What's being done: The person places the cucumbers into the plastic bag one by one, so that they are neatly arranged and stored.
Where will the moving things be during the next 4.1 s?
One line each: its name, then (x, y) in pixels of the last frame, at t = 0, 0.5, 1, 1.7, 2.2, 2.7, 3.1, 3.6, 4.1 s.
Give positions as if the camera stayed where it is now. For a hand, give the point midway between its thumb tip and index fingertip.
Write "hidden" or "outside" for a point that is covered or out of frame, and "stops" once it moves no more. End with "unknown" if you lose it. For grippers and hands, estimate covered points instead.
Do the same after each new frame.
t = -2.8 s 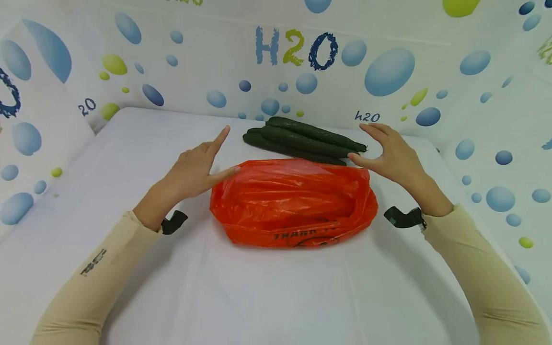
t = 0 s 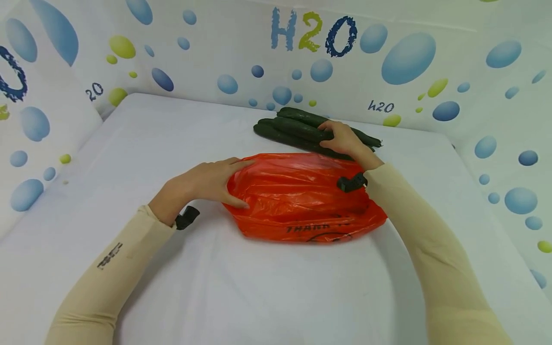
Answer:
dark green cucumber: (314, 133) (314, 133) (315, 133) (306, 121) (298, 124) (296, 137) (299, 152) (307, 172) (304, 182)
right hand: (313, 136) (313, 137) (313, 135) (307, 124) (301, 129) (300, 141) (299, 156) (304, 172) (296, 181)

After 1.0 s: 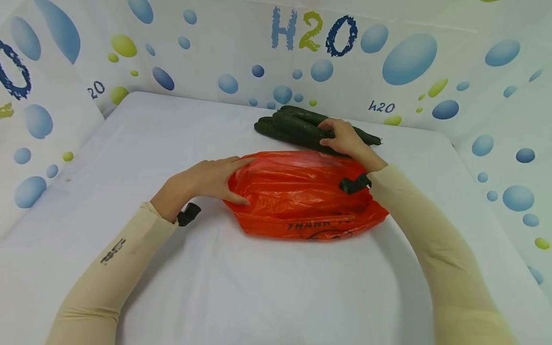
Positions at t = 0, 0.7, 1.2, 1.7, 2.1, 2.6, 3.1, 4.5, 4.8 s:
dark green cucumber: (315, 132) (306, 121) (297, 123) (295, 137) (298, 151) (306, 171) (303, 182) (300, 189) (300, 189)
right hand: (313, 134) (307, 123) (300, 129) (299, 140) (298, 155) (304, 171) (296, 180) (291, 171) (293, 154)

